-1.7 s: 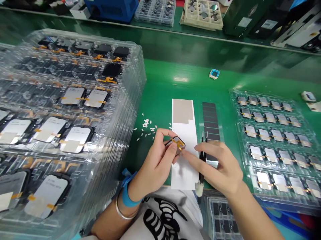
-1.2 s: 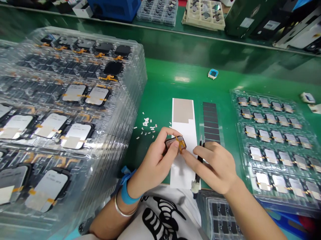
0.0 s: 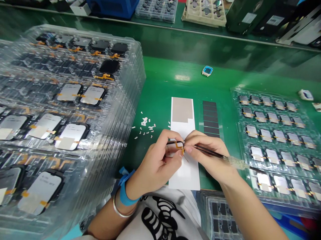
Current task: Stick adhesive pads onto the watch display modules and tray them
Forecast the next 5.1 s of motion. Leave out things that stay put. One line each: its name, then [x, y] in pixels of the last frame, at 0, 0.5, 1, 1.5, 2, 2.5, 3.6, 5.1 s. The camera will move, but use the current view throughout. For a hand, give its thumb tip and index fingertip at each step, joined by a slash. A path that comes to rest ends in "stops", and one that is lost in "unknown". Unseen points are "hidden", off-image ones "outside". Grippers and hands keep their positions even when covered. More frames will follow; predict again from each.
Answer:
watch display module with orange flex cable: [175, 146] [177, 145] [177, 148] [190, 139] [186, 136] [181, 132] [183, 135] [208, 163]
black tweezers with taped handle: [216, 154] [218, 155] [219, 151] [214, 112] [212, 113] [243, 138] [237, 149] [265, 166]
small grey adhesive pad: hidden hidden hidden hidden [185, 120] [194, 131] [187, 136] hidden
left hand: [182, 151]/[181, 146] [182, 149]/[184, 144] [184, 149]/[182, 143] [189, 141]/[193, 137] [188, 139]/[191, 131] [190, 131]/[186, 130] [184, 127]/[185, 130] [212, 164]/[213, 165]
right hand: [183, 147]/[185, 153] [185, 146]/[188, 153] [189, 143]/[192, 142] [198, 111]/[206, 112] [196, 111]/[205, 113] [228, 125]/[236, 131] [213, 136]/[227, 145] [241, 160]/[247, 161]

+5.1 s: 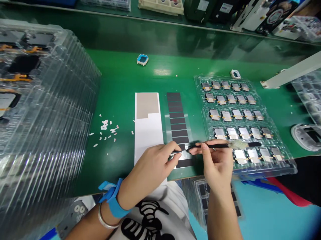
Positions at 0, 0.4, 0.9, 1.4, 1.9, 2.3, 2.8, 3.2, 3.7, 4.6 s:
watch display module with orange flex cable: [175, 153] [167, 151] [160, 153] [160, 152] [161, 153] [159, 152] [159, 152] [159, 152] [158, 151] [161, 151]
black tweezers with taped handle: [221, 145] [233, 161] [228, 174] [231, 176] [228, 174] [224, 170] [225, 172] [222, 167] [227, 166] [221, 165]
left hand: [179, 154]/[180, 155] [177, 154]/[182, 152] [178, 158]/[176, 162] [178, 161]/[176, 163] [178, 160]/[176, 161] [177, 159]/[176, 160] [177, 159]/[175, 162] [176, 157]/[174, 161] stops
right hand: [202, 144]/[208, 144] [212, 153]/[224, 157] [201, 163]/[217, 168] [201, 165]/[219, 171] [200, 164]/[217, 169] [200, 162]/[214, 167] [198, 163]/[212, 166] [197, 158]/[208, 163] [203, 157]/[215, 161] [199, 157]/[208, 161]

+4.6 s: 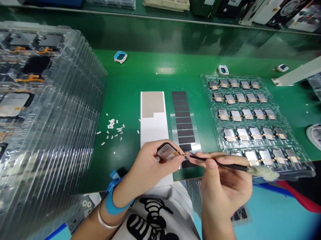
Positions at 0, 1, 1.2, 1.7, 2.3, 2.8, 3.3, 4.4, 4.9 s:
watch display module with orange flex cable: [168, 151] [173, 144] [173, 144] [173, 143] [173, 145] [173, 145] [174, 145] hidden hidden
black tweezers with taped handle: [232, 167] [220, 171] [219, 170] [219, 171] [218, 178] [219, 179] [221, 174] hidden hidden
left hand: [183, 157]/[183, 159] [173, 148]/[178, 121] [173, 147]/[178, 121] [173, 147]/[178, 121] [172, 148]/[180, 123] [174, 149]/[180, 124] [171, 146]/[181, 124] unknown
right hand: [207, 158]/[218, 162] [190, 153]/[209, 161] [190, 153]/[210, 161] [191, 153]/[207, 159] [189, 156]/[208, 165] [187, 157]/[205, 165] [192, 155]/[209, 162] unknown

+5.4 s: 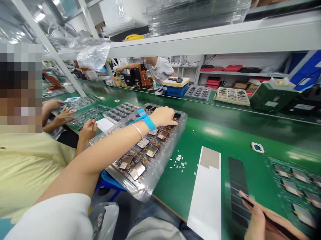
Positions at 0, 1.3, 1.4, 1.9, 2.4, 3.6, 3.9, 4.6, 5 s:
watch display module with orange flex cable: [173, 122] [193, 177] [192, 177] [197, 186] [189, 174] [189, 175] [192, 177] [199, 180] [198, 181]
black tweezers with taped handle: hidden [214, 203] [212, 201] [198, 163] [213, 169] [214, 179] [214, 166] [230, 166] [230, 166]
left hand: [175, 123]/[169, 120] [199, 178]/[199, 181] [198, 177]/[199, 180] [201, 187]/[201, 189] [191, 174]/[190, 176] [193, 175]/[191, 175] [195, 177]/[193, 176] [200, 177]/[201, 183] [200, 177]/[201, 184]

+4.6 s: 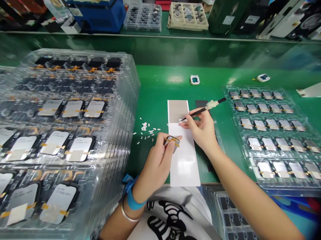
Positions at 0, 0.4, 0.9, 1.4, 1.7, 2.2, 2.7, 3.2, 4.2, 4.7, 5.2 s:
black tweezers with taped handle: [200, 111] [200, 111] [200, 112] [201, 112] [202, 111] [221, 111] [215, 138] [215, 138] [214, 136] stops
small grey adhesive pad: [177, 121] [177, 121] [177, 121] [177, 123] [178, 123] [190, 118] [176, 145] [176, 145] [176, 145] stops
left hand: [173, 140]/[175, 144] [173, 139]/[175, 145] [174, 140]/[175, 145] [176, 142]/[176, 137] [178, 144]/[174, 140] [179, 143]/[170, 143] [171, 139]/[172, 141] [170, 138]/[173, 141] [170, 137]/[172, 141] [171, 137]/[172, 141] [175, 139]/[170, 142]
right hand: [184, 115]/[190, 114] [186, 114]/[190, 114] [185, 113]/[191, 113] [186, 113]/[191, 114] [188, 112]/[193, 113] [201, 112]/[208, 112] [193, 138]/[206, 137] [193, 138]/[205, 138] [193, 137]/[204, 136] stops

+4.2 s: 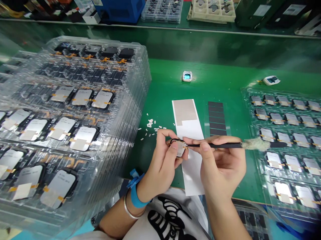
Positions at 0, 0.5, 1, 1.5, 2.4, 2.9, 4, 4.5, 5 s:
watch display module with orange flex cable: [178, 147] [177, 147] [176, 146] [176, 146] [194, 166] [220, 169] [211, 162] [212, 159] [212, 158]
black tweezers with taped handle: [227, 145] [226, 146] [224, 146] [232, 157] [276, 172] [273, 168] [310, 203] [297, 203] [292, 200]
left hand: [176, 139]/[177, 143] [176, 139]/[177, 143] [181, 141]/[174, 143] [185, 140]/[174, 143] [196, 171]/[203, 168] [222, 171]/[224, 172] [216, 163]/[229, 155] [212, 160]/[226, 141] [216, 163]/[222, 138]
right hand: [202, 142]/[215, 143] [201, 141]/[213, 143] [200, 143]/[212, 144] [203, 152]/[217, 154] [251, 165]/[257, 164] [246, 162]/[251, 162] [261, 178]/[285, 187] [248, 175]/[273, 186] [247, 174]/[271, 185]

